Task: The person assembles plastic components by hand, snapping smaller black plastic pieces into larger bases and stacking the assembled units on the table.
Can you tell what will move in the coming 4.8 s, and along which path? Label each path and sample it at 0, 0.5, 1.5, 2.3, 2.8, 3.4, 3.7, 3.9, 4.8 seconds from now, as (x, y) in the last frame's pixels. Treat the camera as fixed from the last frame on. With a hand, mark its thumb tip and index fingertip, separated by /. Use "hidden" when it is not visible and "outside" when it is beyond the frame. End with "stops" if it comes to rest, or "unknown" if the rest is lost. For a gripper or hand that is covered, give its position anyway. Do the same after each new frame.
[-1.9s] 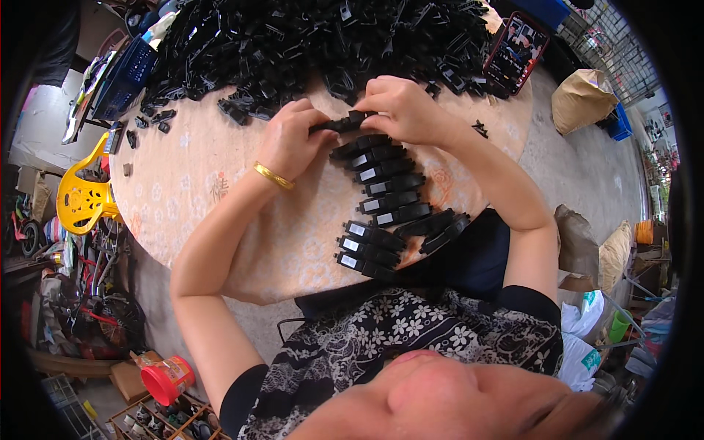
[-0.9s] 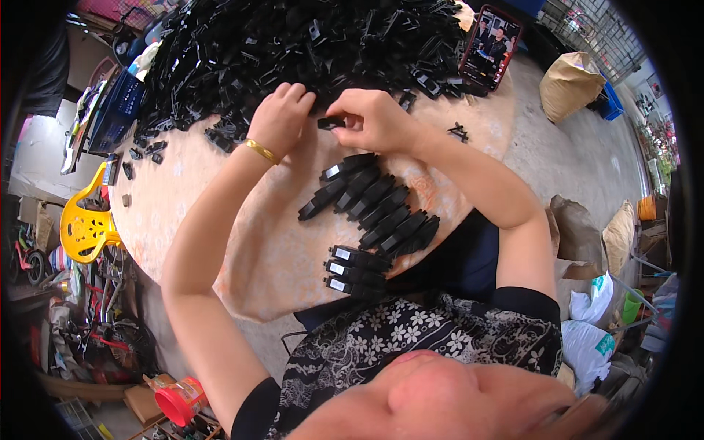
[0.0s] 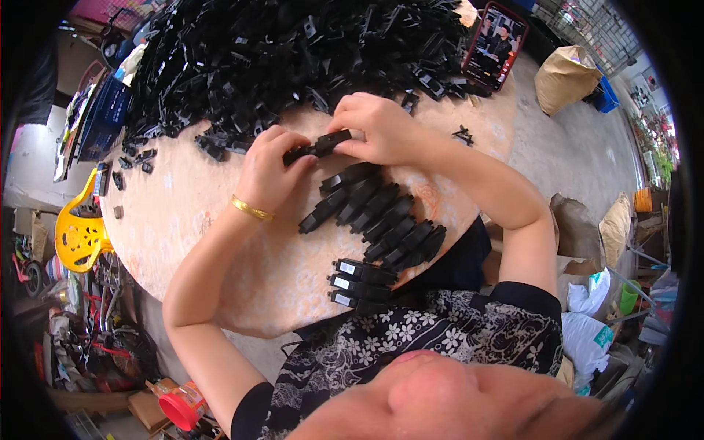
black plastic base: (301, 153) (297, 153) (314, 153) (346, 169) stops
small black plastic piece: hidden hidden hidden hidden hidden (352, 109) (342, 113) (340, 127) (342, 136)
left hand: (308, 159)/(304, 145) (306, 158)/(308, 138) (313, 162)/(307, 151) (319, 164)/(325, 149) (308, 145)/(313, 119) (313, 153)/(316, 136) (312, 160)/(316, 140) (305, 153)/(305, 134) (313, 157)/(306, 145)
right hand: (343, 147)/(334, 130) (346, 147)/(342, 133) (341, 153)/(334, 139) (339, 114)/(339, 101) (339, 138)/(337, 123) (363, 110)/(350, 101) (347, 119)/(337, 108) (346, 128)/(338, 115) (349, 144)/(341, 127)

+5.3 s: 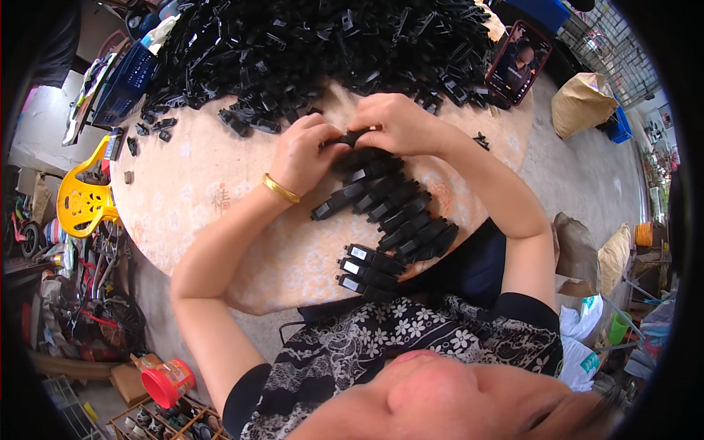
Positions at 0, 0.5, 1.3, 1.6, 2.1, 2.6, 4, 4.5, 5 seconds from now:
black plastic base: (345, 139) (361, 148) (361, 148) (361, 148) (361, 148) hidden hidden hidden hidden
black plastic base: hidden (240, 124) (276, 137) (326, 140) (331, 136) (349, 161) (367, 157) stops
black plastic base: hidden hidden hidden hidden (270, 136) (270, 136) (295, 134) (343, 135) (344, 135)
small black plastic piece: hidden hidden (377, 91) (366, 104) (368, 123) (378, 141) hidden hidden hidden
small black plastic piece: hidden hidden hidden hidden hidden hidden hidden (372, 97) (377, 118)
left hand: (342, 147)/(340, 135) (221, 120)/(231, 96) (260, 147)/(265, 105) (309, 148)/(320, 126) (325, 149)/(333, 126) (339, 166)/(357, 151) (305, 152)/(297, 123) (332, 145)/(334, 128) (330, 140)/(329, 126)
right hand: (361, 144)/(356, 131) (366, 97)/(353, 81) (377, 98)/(374, 82) (368, 107)/(354, 90) (360, 116)/(352, 107) (383, 152)/(370, 133) (373, 103)/(375, 97) (376, 104)/(373, 86) (371, 112)/(375, 106)

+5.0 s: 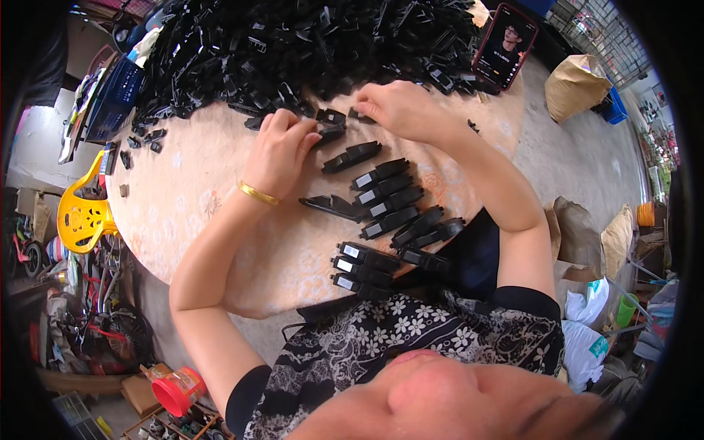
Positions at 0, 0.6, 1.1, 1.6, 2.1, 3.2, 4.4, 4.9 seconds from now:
black plastic base: (328, 134) (325, 142) (331, 146) (357, 167) stops
black plastic base: (256, 123) (256, 123) (256, 123) (272, 124) (324, 141) (333, 137) (355, 158) (355, 158)
small black plastic piece: (361, 114) (355, 129) (344, 142) hidden hidden hidden hidden hidden
small black plastic piece: (331, 117) (331, 117) (331, 117) (329, 116) (348, 124) (349, 128) hidden hidden
left hand: (315, 141)/(313, 126) (321, 149)/(317, 133) (324, 157)/(318, 147) (279, 131)/(272, 119) (317, 149)/(315, 135) (317, 150)/(314, 139) (290, 129)/(303, 107) (258, 118)/(273, 89)
right hand: (354, 108)/(359, 102) (362, 136)/(353, 120) (351, 146)/(346, 133) (335, 126)/(327, 108) (347, 113)/(349, 107) (357, 133)/(357, 124) (341, 105)/(330, 92) (363, 91)/(343, 75)

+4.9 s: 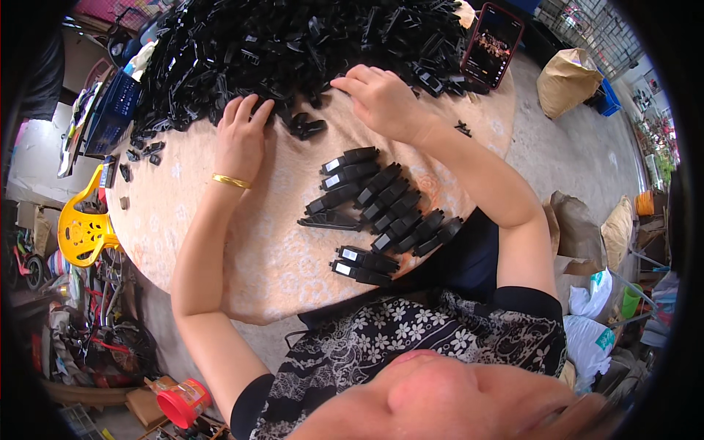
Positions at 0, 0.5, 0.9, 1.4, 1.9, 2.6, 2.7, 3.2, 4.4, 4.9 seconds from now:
black plastic base: hidden hidden (260, 114) (310, 158) (311, 155) (311, 152) (312, 151) (319, 154) (348, 177) (348, 177)
black plastic base: hidden hidden hidden (248, 119) (248, 119) (248, 119) (248, 119) (248, 119) (300, 169) (295, 142)
black plastic base: hidden hidden hidden hidden hidden hidden hidden hidden (316, 148) (320, 114)
small black plastic piece: hidden (344, 132) (339, 144) (348, 125) (348, 147) (342, 136) (335, 144) (336, 147) hidden hidden
left hand: (255, 128)/(269, 99) (264, 124)/(269, 106) (266, 122)/(274, 101) (314, 170)/(308, 138) (305, 176)/(309, 146) (308, 155)/(310, 137) (315, 158)/(311, 142) (320, 169)/(308, 158) (286, 155)/(308, 150) (289, 149)/(279, 142)
right hand: (356, 98)/(336, 83) (348, 142)/(322, 125) (346, 155)/(330, 141) (350, 134)/(342, 119) (351, 151)/(336, 134) (353, 160)/(339, 146) (346, 152)/(335, 136) (345, 155)/(334, 144) (341, 123)/(349, 116) (353, 147)/(343, 130)

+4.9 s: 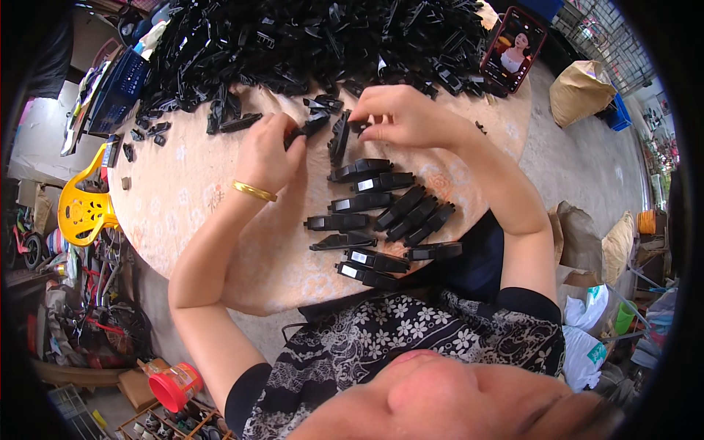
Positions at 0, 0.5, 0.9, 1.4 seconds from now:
black plastic base: (307, 129) (348, 149) (328, 123) (341, 145)
small black plastic piece: (360, 126) (361, 100) (360, 104) (358, 135)
left hand: (300, 136)/(290, 128) (334, 156)/(335, 141) (313, 135)/(313, 122) (329, 155)/(327, 141)
right hand: (366, 138)/(357, 120) (360, 115)/(358, 96) (359, 119)/(355, 95) (367, 143)/(357, 128)

